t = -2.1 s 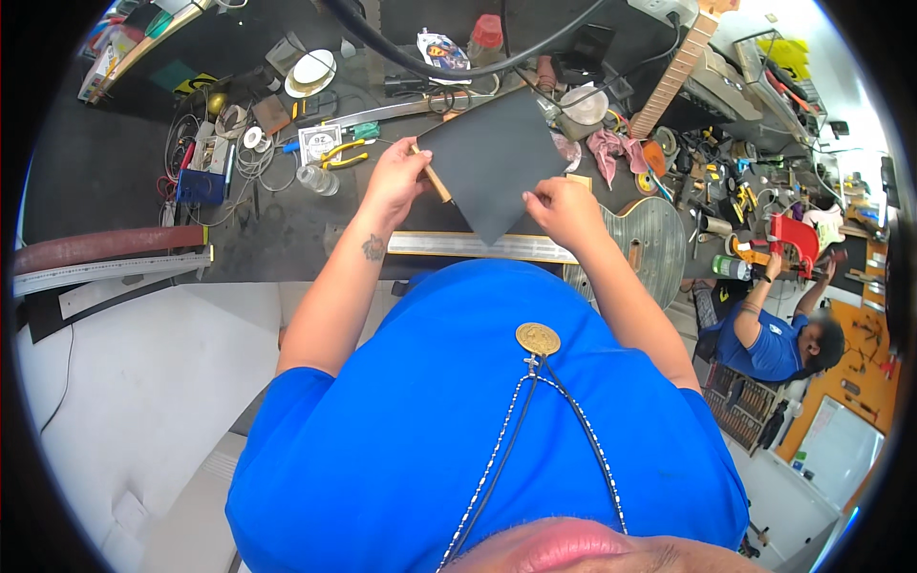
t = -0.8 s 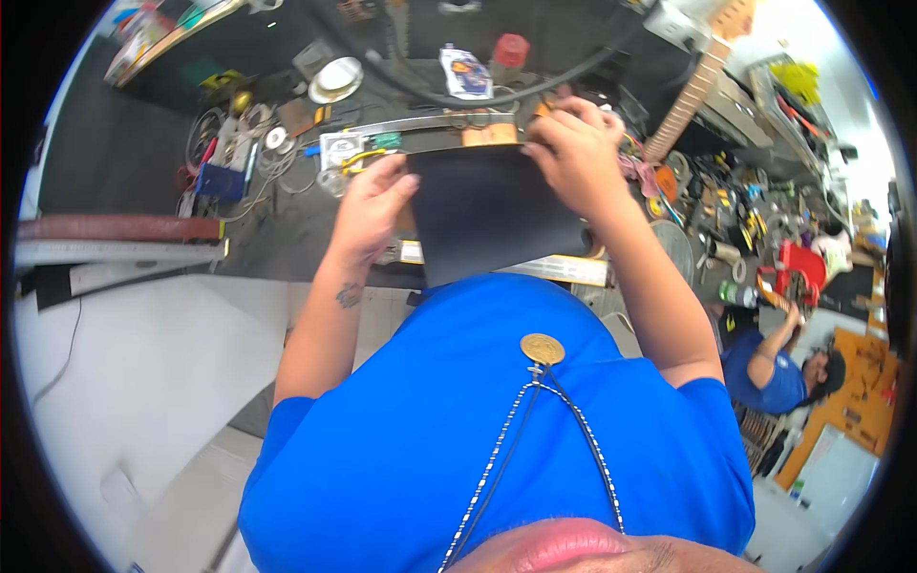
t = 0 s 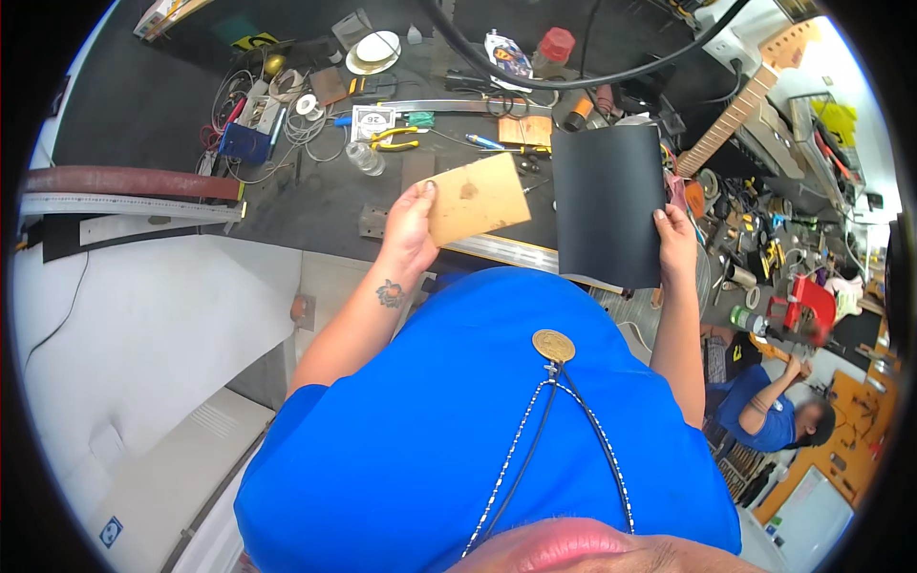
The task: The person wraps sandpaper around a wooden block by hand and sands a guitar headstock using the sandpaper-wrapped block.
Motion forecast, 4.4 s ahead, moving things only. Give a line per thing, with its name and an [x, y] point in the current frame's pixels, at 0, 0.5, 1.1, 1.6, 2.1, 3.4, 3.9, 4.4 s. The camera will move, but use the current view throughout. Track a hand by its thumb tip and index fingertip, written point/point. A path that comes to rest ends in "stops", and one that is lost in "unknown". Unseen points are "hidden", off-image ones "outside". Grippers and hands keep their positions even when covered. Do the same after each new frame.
flat wooden block: [477, 199] [579, 167] [581, 146] [508, 166] [503, 198] [291, 258] [295, 217] [302, 207]
large black sandpaper sheet: [609, 205] [629, 223] [652, 209] [634, 235] [669, 300] [320, 269] [317, 244] [314, 244]
left hand: [430, 183]/[444, 181] [539, 143]/[562, 145] [539, 115]/[552, 120] [478, 148]/[492, 152] [495, 168]/[507, 182] [262, 247]/[269, 244] [268, 206]/[276, 205] [287, 211]/[276, 190]
right hand: [658, 209]/[651, 206] [677, 227]/[669, 222] [688, 220]/[679, 216] [672, 238]/[669, 232] [696, 315]/[690, 302] [353, 260]/[355, 257] [356, 232]/[361, 232] [350, 231]/[358, 221]

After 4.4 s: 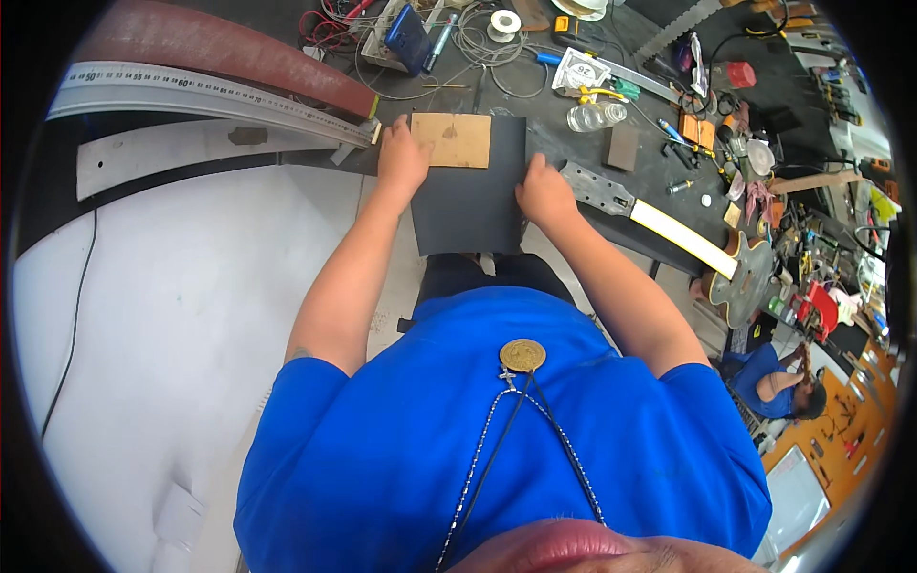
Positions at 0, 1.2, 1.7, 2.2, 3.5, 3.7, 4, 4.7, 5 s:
flat wooden block: [451, 140] [467, 143] [475, 142] [434, 139] stops
large black sandpaper sheet: [468, 189] [477, 194] [487, 197] [500, 196] [490, 202] [489, 204] [482, 213] [482, 210] [485, 204]
left hand: [428, 141]/[410, 113] [462, 171]/[457, 130] [464, 152]/[459, 118] [481, 143]/[480, 118] [474, 150]/[476, 114] stops
right hand: [523, 182]/[532, 171] [513, 133]/[523, 116] [512, 133]/[522, 116] [517, 129]/[526, 114] [499, 129]/[508, 125] [500, 145]/[506, 141] [493, 187]/[498, 174] [514, 178]/[512, 168] [523, 173]/[535, 152]

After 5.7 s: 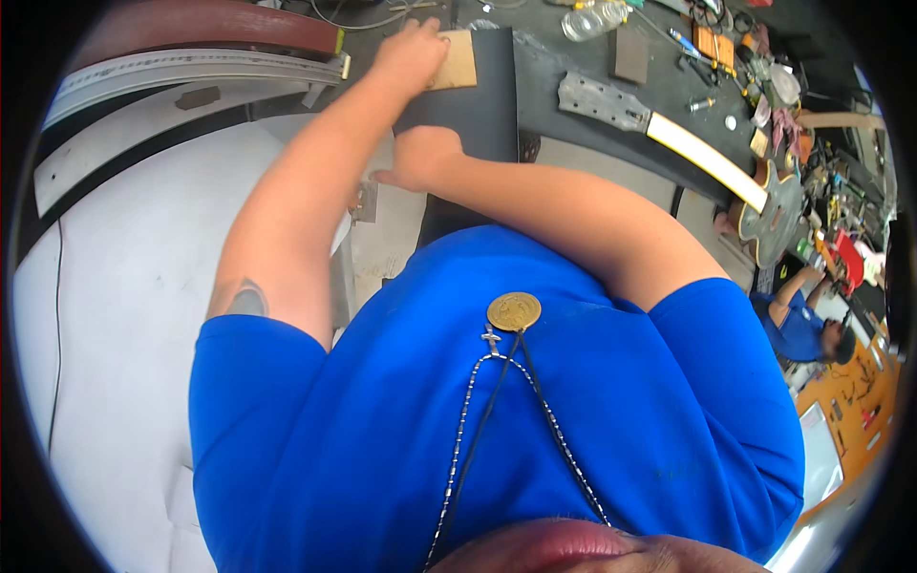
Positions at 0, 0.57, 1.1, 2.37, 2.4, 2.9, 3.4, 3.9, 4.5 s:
large black sandpaper sheet: [480, 122] [479, 126] [482, 115] [484, 102] [483, 102] [472, 117] [475, 116] [474, 115] [442, 148]
left hand: [421, 72]/[440, 42] [392, 74]/[439, 46] [386, 74]/[438, 44] [390, 76]/[439, 44] [390, 77]/[440, 45] [394, 69]/[441, 46] [388, 75]/[440, 43] [385, 78]/[440, 43] [375, 81]/[437, 44]
right hand: [388, 176]/[415, 167] [395, 141]/[400, 141] [394, 136]/[402, 137] [396, 119]/[406, 118] [396, 119]/[406, 119] [380, 118]/[389, 115] [384, 111]/[391, 112] [385, 110]/[393, 111] [400, 106]/[424, 106]

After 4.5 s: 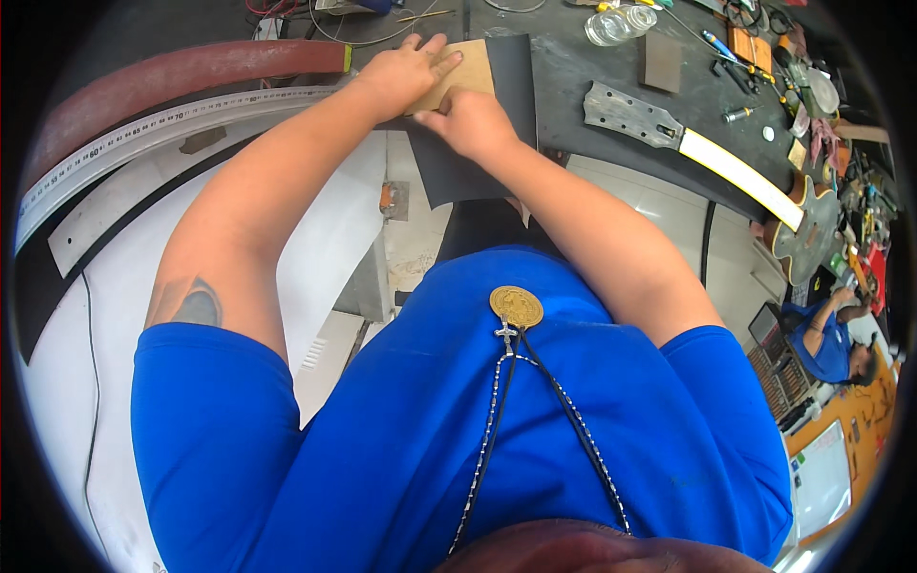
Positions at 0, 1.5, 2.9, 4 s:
large black sandpaper sheet: [466, 165] [530, 136] [544, 125] [595, 100]
left hand: [393, 96]/[455, 54] [402, 85]/[458, 53] [407, 83]/[460, 52] [417, 77]/[462, 49]
right hand: [419, 124]/[445, 121] [549, 122]/[555, 112] [571, 98]/[580, 86] [638, 117]/[645, 107]

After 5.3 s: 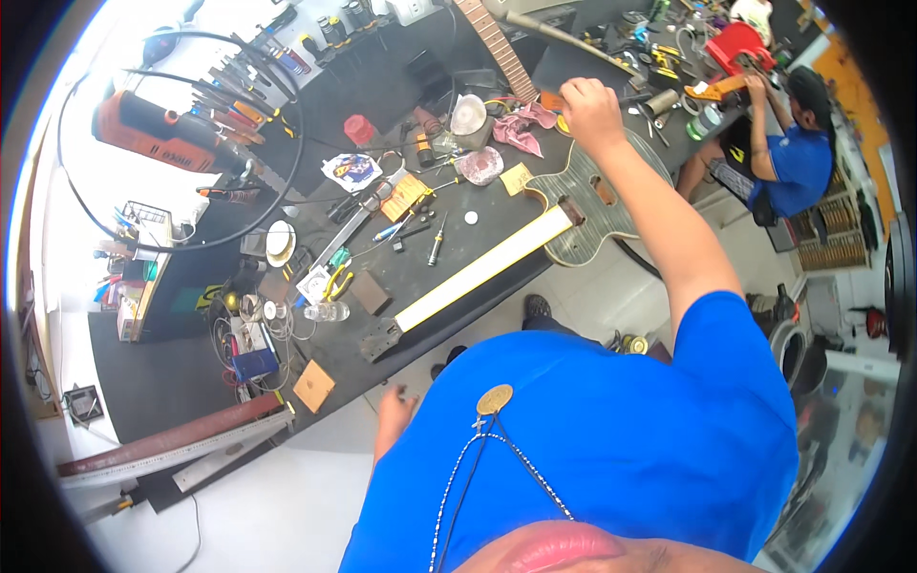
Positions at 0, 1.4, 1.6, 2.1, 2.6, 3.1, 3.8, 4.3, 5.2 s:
flat wooden block: [314, 385] [320, 382] [314, 381] [300, 379] [334, 376] [375, 348] [366, 305] [364, 301] [370, 287]
large black sandpaper sheet: [573, 72] [600, 97] stops
small black sandpaper piece: hidden hidden hidden [343, 335] [343, 334] [366, 319] [400, 287] [394, 279] [400, 266]
left hand: [416, 399]/[404, 389] [331, 403]/[310, 367] [331, 402]/[305, 372] [308, 387]/[316, 341] [298, 351]/[335, 312] [320, 339]/[358, 295] [406, 302]/[358, 310] [428, 286]/[353, 304] [410, 282]/[361, 292]
right hand: [570, 103]/[568, 92] [533, 308]/[529, 308] [505, 325]/[504, 322] [345, 329]/[349, 314] [351, 321]/[351, 303] [377, 306]/[365, 294] [381, 261]/[358, 297] [378, 249]/[358, 292] [395, 221]/[354, 281]

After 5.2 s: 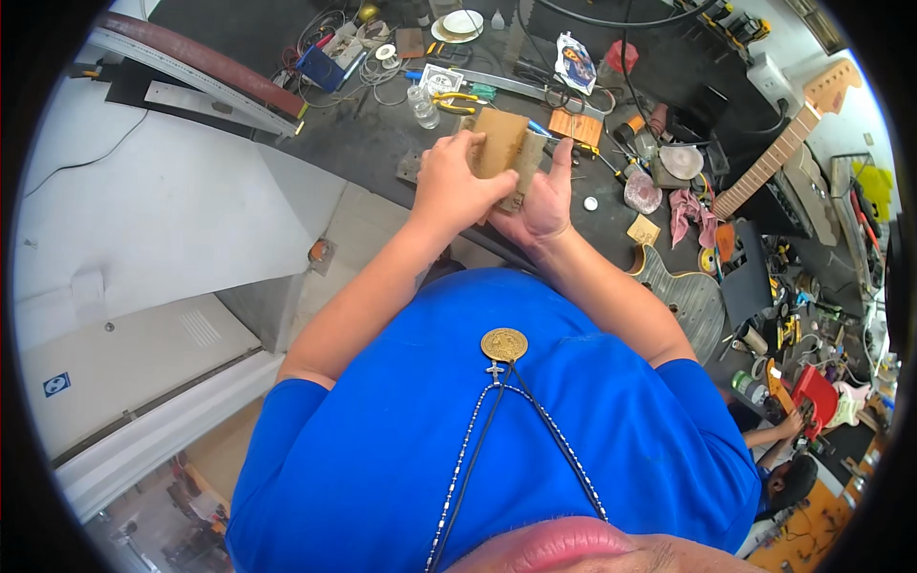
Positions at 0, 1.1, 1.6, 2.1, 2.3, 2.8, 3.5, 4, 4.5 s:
flat wooden block: [497, 148] [473, 141] [454, 134] [451, 145] [457, 143] [493, 131] [482, 166] [496, 169] [494, 165]
small black sandpaper piece: [527, 165] [496, 159] [448, 145] [447, 149] [455, 144] [463, 103] [460, 134] [480, 134] [479, 137]
left hand: [517, 182]/[475, 136] [505, 168]/[487, 143] [447, 150]/[470, 139] [451, 166]/[444, 124] [463, 169]/[449, 114] [504, 185]/[463, 116] [482, 210]/[459, 139] [500, 209]/[478, 144] [493, 202]/[476, 147]
right hand: [571, 139]/[487, 125] [557, 132]/[477, 121] [528, 129]/[452, 122] [515, 153]/[462, 110] [494, 153]/[471, 109] [500, 145]/[487, 113] [504, 135]/[476, 140] [508, 151]/[489, 142] [536, 124]/[485, 140]

